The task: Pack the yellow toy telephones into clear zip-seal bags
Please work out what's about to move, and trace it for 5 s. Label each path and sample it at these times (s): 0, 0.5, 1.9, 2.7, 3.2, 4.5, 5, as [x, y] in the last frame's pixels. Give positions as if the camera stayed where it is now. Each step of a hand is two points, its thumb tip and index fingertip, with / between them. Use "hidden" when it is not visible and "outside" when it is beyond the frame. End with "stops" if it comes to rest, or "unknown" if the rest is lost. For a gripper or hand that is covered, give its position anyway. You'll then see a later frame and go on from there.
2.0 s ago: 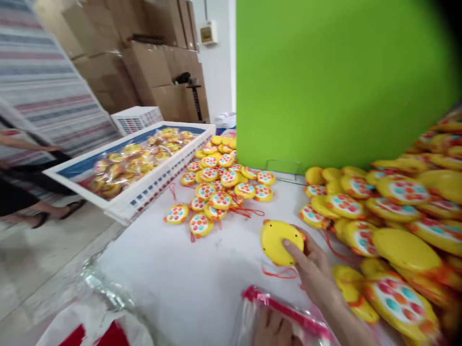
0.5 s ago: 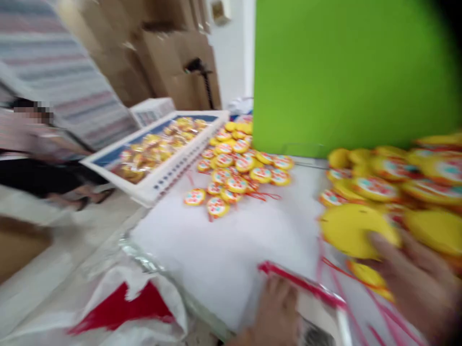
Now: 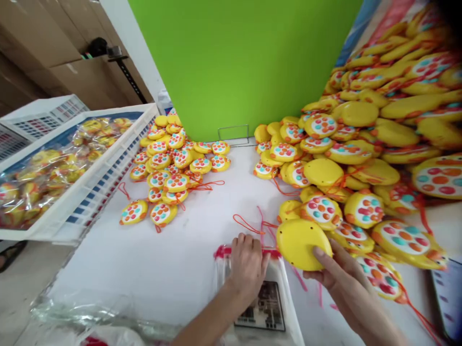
yellow toy telephone with orange cord: [303, 244] [322, 253] [277, 268] [262, 265] [262, 299] [266, 312] [266, 308]
thin pink peel-off strip: hidden hidden hidden hidden hidden [252, 260] [285, 248]
left hand: [265, 251]/[261, 250] [253, 233]/[253, 240] [256, 276]/[261, 271] [239, 259]/[243, 261] [244, 254]/[247, 262] [245, 268]/[252, 272] [236, 263]/[237, 269]
right hand: [315, 246]/[307, 232] [326, 266]/[333, 247] [289, 269]/[277, 258] [274, 278]/[269, 248] [271, 284]/[258, 278] [263, 256]/[260, 260] unknown

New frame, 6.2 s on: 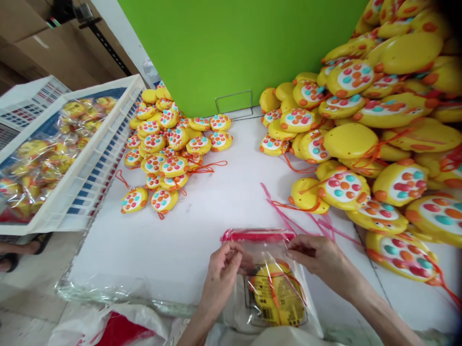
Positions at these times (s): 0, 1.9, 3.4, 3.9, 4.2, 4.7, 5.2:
yellow toy telephone with orange cord: [173, 166] [210, 195] [285, 258] [318, 226] [304, 283] [279, 248] [274, 252]
left hand: [244, 251]/[244, 255] [209, 196]/[203, 183] [267, 264]/[268, 249] [262, 259]/[267, 261] [263, 259]/[267, 247] [266, 268]/[273, 261] [233, 254]/[240, 245]
right hand: [288, 252]/[290, 257] [289, 269]/[285, 271] [297, 275]/[289, 245] [331, 240]/[334, 202] [318, 289]/[309, 254] [291, 262]/[286, 236] [288, 265]/[279, 234]

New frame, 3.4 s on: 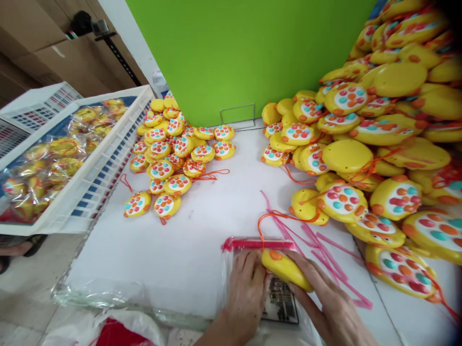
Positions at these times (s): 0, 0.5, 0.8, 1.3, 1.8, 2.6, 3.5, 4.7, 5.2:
yellow toy telephone with orange cord: [286, 268] [318, 237] [304, 294] [280, 258] [276, 261] [273, 289] [278, 312] [277, 300] [277, 299]
clear plastic bag with printed label: [271, 295] [271, 295] [271, 295] [271, 295] [271, 294] [271, 295] [272, 305] [274, 296] [273, 295]
thin pink peel-off strip: hidden hidden hidden hidden hidden hidden [256, 260] hidden [321, 237]
left hand: [268, 274]/[269, 259] [263, 269]/[268, 271] [264, 269]/[268, 256] [267, 278]/[274, 271] [235, 263]/[242, 253] [251, 250]/[255, 259] [251, 258]/[258, 259] [242, 259]/[246, 263] [246, 261]/[248, 267]
right hand: [297, 286]/[290, 255] [330, 251]/[332, 214] [319, 301]/[310, 266] [292, 272]/[287, 246] [289, 275]/[280, 244] [273, 276]/[261, 263] [264, 269]/[260, 274] unknown

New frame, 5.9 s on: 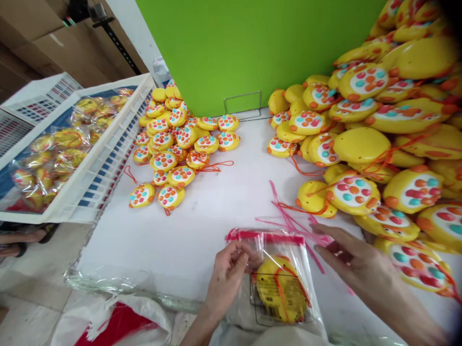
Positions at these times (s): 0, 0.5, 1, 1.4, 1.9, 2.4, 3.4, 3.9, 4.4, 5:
yellow toy telephone with orange cord: [281, 288] [282, 289] [283, 291] [284, 293] [286, 292] [280, 291] [189, 242] hidden hidden hidden
yellow toy telephone with orange cord: [181, 176] [181, 176] [181, 176] [181, 176] [181, 176] [181, 176] [181, 176] [181, 176] [231, 208] [281, 252]
clear plastic bag with printed label: [277, 284] [278, 286] [280, 287] [280, 288] [282, 288] [275, 287] [185, 241] hidden hidden hidden
left hand: [252, 252]/[253, 257] [252, 254]/[253, 256] [254, 257]/[257, 262] [256, 259]/[258, 264] [254, 257]/[256, 259] [244, 254]/[246, 259] [150, 235]/[142, 238] [183, 189]/[188, 175] [227, 213]/[222, 190] [272, 264]/[280, 240]
right hand: [318, 244]/[312, 226] [344, 231]/[352, 205] [342, 231]/[343, 225] [328, 250]/[323, 242] [289, 250]/[290, 254] [303, 259]/[303, 266] unknown

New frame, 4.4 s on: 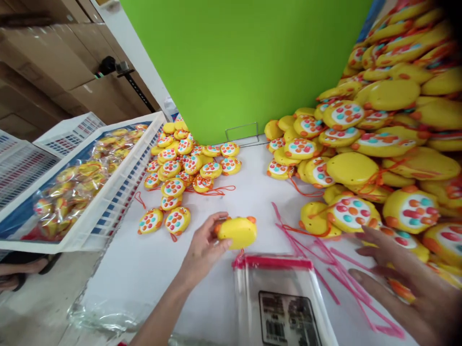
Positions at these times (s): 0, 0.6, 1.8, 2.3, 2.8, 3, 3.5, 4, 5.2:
yellow toy telephone with orange cord: [236, 233] [289, 279] hidden [302, 306] [304, 306] [305, 306] [301, 325] [299, 336] [307, 274]
left hand: [232, 239]/[227, 215] [280, 292]/[286, 265] [358, 288]/[356, 291] [294, 237]/[297, 239] [272, 255]/[269, 266] [304, 321]/[302, 287] [297, 289]/[297, 290] [292, 226]/[295, 227] [285, 293]/[288, 283]
right hand: [357, 271]/[361, 233] [311, 291]/[309, 250] unknown

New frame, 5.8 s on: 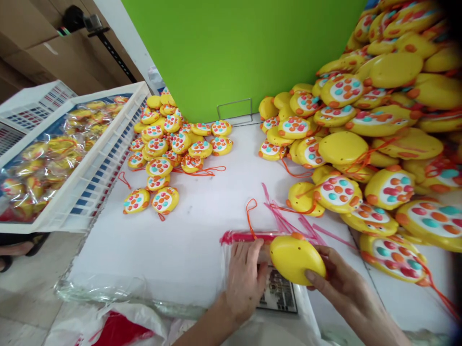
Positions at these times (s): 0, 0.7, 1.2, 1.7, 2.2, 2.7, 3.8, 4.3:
yellow toy telephone with orange cord: [297, 259] [287, 253] [274, 252] [278, 285] [276, 299] [276, 296] [274, 283] [273, 283]
thin pink peel-off strip: hidden hidden hidden hidden hidden [256, 247] hidden [331, 234]
left hand: [263, 261]/[265, 245] [269, 266]/[276, 257] [232, 249]/[237, 244] [252, 243]/[256, 251] [258, 252]/[266, 252] [257, 255]/[263, 268] [243, 248]/[244, 255] [246, 252]/[245, 256]
right hand: [308, 266]/[307, 251] [306, 268]/[297, 242] [287, 264]/[279, 240] [282, 269]/[274, 278] [267, 254]/[262, 258] [262, 251]/[256, 253] unknown

